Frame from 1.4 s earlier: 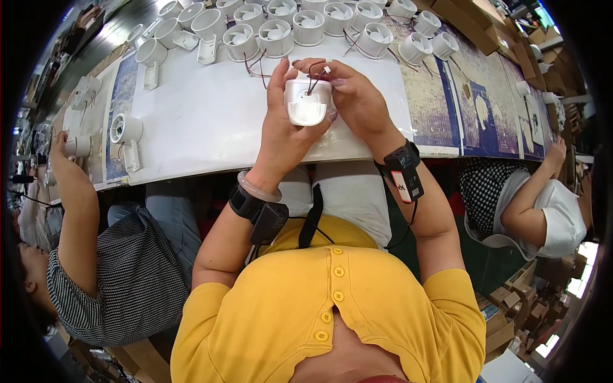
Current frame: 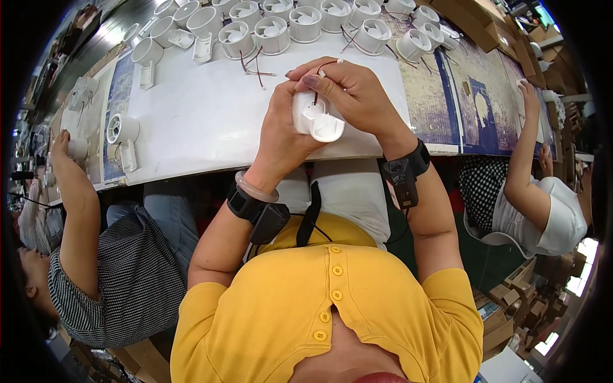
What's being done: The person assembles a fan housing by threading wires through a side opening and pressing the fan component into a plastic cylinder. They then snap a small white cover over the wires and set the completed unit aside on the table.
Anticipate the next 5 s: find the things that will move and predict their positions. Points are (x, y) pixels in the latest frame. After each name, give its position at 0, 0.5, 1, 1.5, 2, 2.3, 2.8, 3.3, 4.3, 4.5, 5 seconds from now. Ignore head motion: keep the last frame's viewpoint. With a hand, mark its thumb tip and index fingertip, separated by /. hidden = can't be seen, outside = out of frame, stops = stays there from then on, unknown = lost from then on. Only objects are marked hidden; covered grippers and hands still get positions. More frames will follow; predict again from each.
white plastic fan housing with handle and wires: (315, 114) (298, 100) (326, 95) (316, 96) (323, 103) (322, 104) (325, 104) (325, 105) (323, 103) (324, 104) (319, 94)
left hand: (331, 126)/(303, 83) (328, 108)/(291, 68) (339, 114)/(316, 68) (291, 86)/(300, 71) (331, 123)/(307, 76) (331, 127)/(312, 81) (332, 128)/(315, 83) (332, 130)/(315, 86) (332, 128)/(309, 83) (332, 129)/(308, 84) (340, 119)/(303, 67)
right hand: (309, 81)/(297, 83) (325, 83)/(312, 65) (342, 70)/(325, 63) (334, 68)/(320, 62) (338, 76)/(320, 79) (336, 77)/(319, 80) (339, 76)/(323, 79) (341, 76)/(324, 81) (341, 77)/(324, 79) (341, 80)/(325, 80) (352, 65)/(324, 63)

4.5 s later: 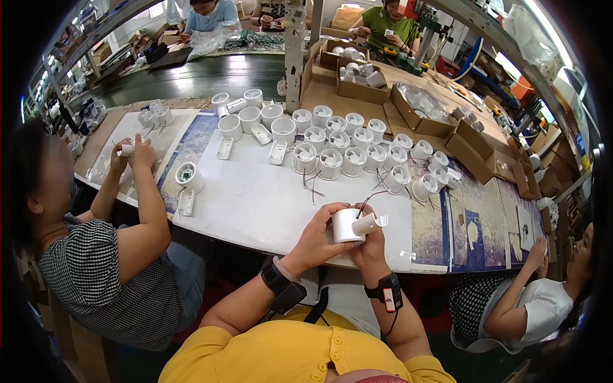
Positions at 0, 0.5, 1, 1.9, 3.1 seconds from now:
white plastic fan housing with handle and wires: (352, 225) (352, 217) (347, 213) (363, 211) (360, 226)
left hand: (355, 245)/(346, 208) (363, 237)/(347, 196) (355, 240)/(340, 193) (350, 211)/(351, 193) (338, 211)/(347, 214)
right hand: (368, 210)/(357, 208) (378, 200)/(360, 195) (380, 213)/(362, 200) (368, 213)/(366, 187) (370, 219)/(359, 202)

